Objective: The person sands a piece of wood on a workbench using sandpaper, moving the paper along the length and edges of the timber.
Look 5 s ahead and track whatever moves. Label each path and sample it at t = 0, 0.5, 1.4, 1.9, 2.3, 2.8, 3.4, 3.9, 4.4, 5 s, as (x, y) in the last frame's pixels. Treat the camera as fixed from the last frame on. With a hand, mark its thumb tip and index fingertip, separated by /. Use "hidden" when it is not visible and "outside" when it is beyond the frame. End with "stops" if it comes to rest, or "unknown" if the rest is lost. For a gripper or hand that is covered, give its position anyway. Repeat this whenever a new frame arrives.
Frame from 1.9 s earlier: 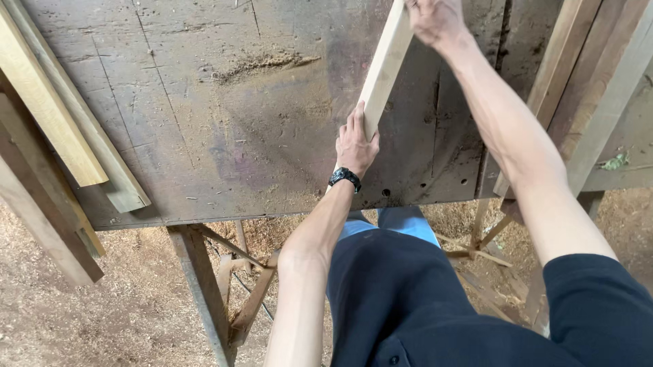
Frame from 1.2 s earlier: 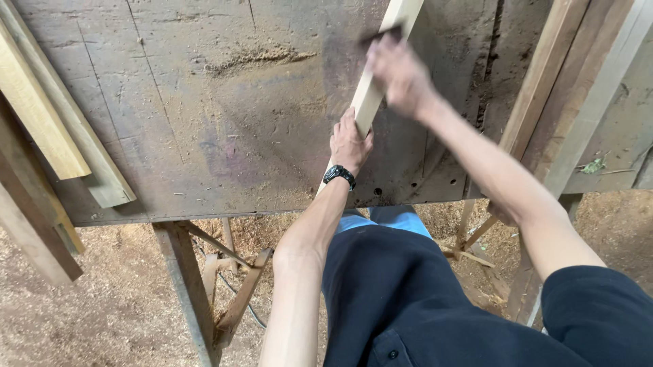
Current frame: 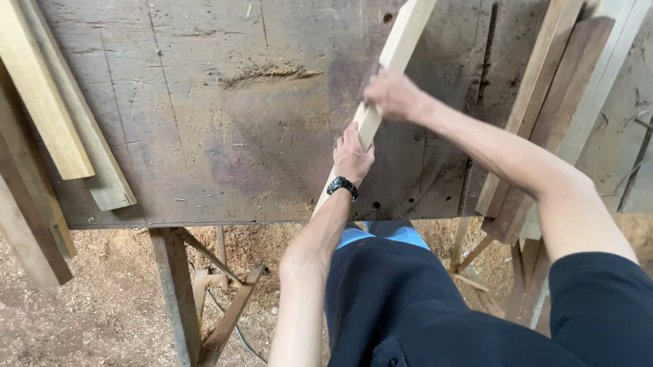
pale square timber beam: (372, 108) (373, 109) (371, 112) (370, 116) (362, 125) (360, 126) (356, 134) (356, 138) (352, 139) (357, 130)
dark brown sandpaper sheet: (373, 82) (381, 69) (390, 40) (369, 84) (364, 98) (358, 115) (348, 131) (354, 125) (371, 90) (366, 127)
left hand: (372, 144)/(355, 122) (373, 145)/(354, 121) (371, 145)/(352, 122) (372, 142)/(344, 120) (372, 142)/(336, 110) (367, 141)/(333, 113) (361, 160)/(340, 148) (358, 163)/(339, 150) (358, 162)/(336, 148) (359, 160)/(338, 144)
right hand: (378, 94)/(375, 95) (396, 71)/(383, 77) (392, 63)/(387, 69) (378, 103)/(362, 104) (381, 119)/(360, 114) (366, 122)/(354, 120) (364, 135)/(349, 133) (374, 131)/(358, 128) (386, 102)/(370, 91) (375, 138)/(362, 123)

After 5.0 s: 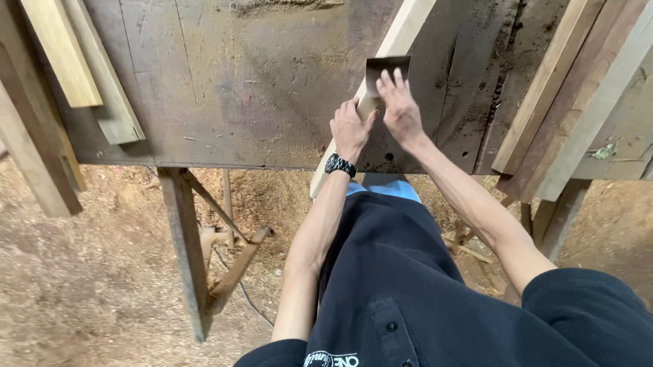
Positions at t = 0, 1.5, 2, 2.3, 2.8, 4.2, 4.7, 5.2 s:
pale square timber beam: (377, 79) (387, 67) (388, 66) (388, 67) (388, 67) (385, 81) stops
dark brown sandpaper sheet: (388, 74) (416, 20) outside outside outside (392, 47) (387, 49) (388, 41)
left hand: (378, 112)/(356, 94) (378, 119)/(364, 86) (378, 120)/(363, 89) (377, 121)/(363, 90) (378, 118)/(364, 87) (382, 118)/(369, 83) (380, 117)/(369, 82) (382, 116)/(360, 91)
right hand: (397, 87)/(384, 70) (407, 42)/(406, 19) (425, 8)/outside outside outside (404, 52)/(395, 54) (408, 45)/(391, 55) (410, 44)/(392, 51)

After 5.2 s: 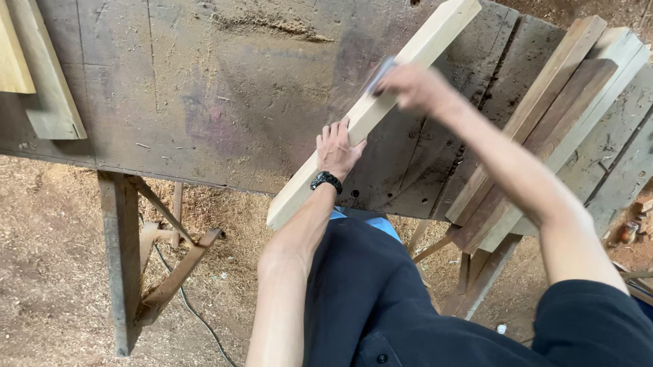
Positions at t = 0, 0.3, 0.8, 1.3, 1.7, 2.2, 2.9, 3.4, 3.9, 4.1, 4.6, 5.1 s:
dark brown sandpaper sheet: (381, 76) (364, 98) (372, 85) (420, 32) (447, 1) outside (458, 13) outside outside outside outside (437, 43)
left hand: (364, 144)/(346, 117) (365, 142)/(333, 105) (363, 141)/(346, 115) (363, 144)/(347, 118) (363, 144)/(347, 119) (363, 145)/(346, 120) (360, 144)/(346, 119) (361, 145)/(345, 120) stops
right hand: (400, 83)/(382, 87) (377, 104)/(364, 108) (387, 94)/(375, 97) (439, 53)/(414, 57) (452, 16)/(436, 29) outside/(458, 10) (451, 35)/(448, 21) (453, 0)/outside outside (451, 16)/(452, 1) (471, 15)/(469, 12) (435, 60)/(433, 58)

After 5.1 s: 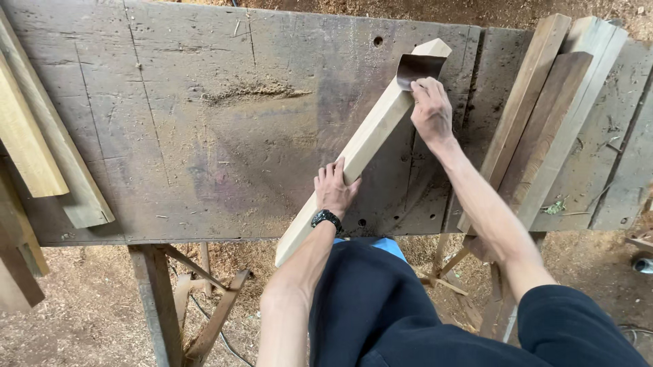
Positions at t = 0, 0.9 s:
dark brown sandpaper sheet: (419, 71) (413, 87)
right hand: (420, 88)/(418, 86) (400, 96)/(402, 102)

